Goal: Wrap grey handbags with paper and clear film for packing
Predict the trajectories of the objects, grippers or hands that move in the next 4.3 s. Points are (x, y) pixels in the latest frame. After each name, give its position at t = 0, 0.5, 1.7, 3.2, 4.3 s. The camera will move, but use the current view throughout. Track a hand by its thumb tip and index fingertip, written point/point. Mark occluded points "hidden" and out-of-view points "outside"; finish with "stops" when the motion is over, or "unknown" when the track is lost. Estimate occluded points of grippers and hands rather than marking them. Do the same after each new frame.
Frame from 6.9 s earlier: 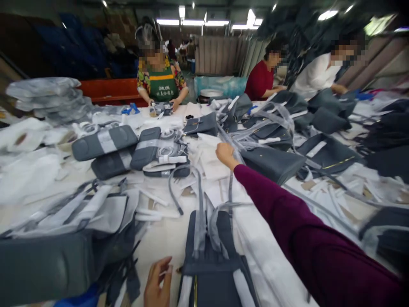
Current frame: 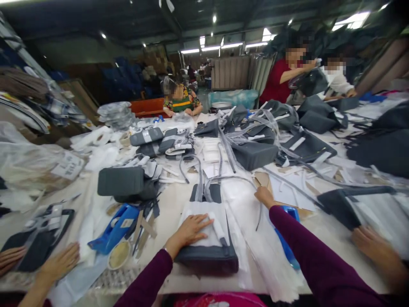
film-wrapped grey bag strap: (236, 178) (239, 165) (210, 160) (207, 197) (207, 200)
left hand: (207, 238)/(213, 221) (206, 238)/(212, 222) (201, 179)/(202, 182) (210, 206)/(209, 206) (206, 204)/(209, 200)
right hand: (257, 194)/(258, 191) (258, 162)/(258, 167) (219, 165)/(221, 159) (220, 226)/(216, 225) (213, 209)/(207, 213)

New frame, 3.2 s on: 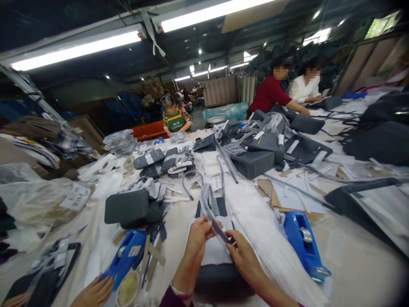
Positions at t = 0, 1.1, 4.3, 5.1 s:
film-wrapped grey bag strap: (211, 213) (211, 216) (208, 205) (208, 208)
right hand: (228, 243)/(225, 243) (219, 225)/(214, 231) (208, 226)/(210, 226) (211, 221)/(211, 220)

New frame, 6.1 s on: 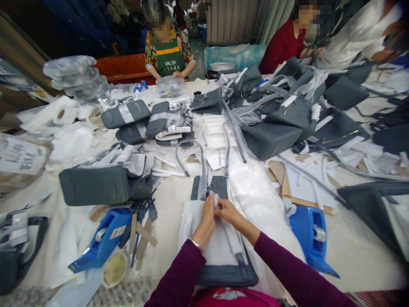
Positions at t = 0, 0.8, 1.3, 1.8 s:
film-wrapped grey bag strap: (215, 202) (214, 206) (214, 211) (221, 221)
right hand: (217, 213)/(218, 211) (227, 235)/(231, 215) (233, 255)/(233, 253) (233, 249)/(235, 248)

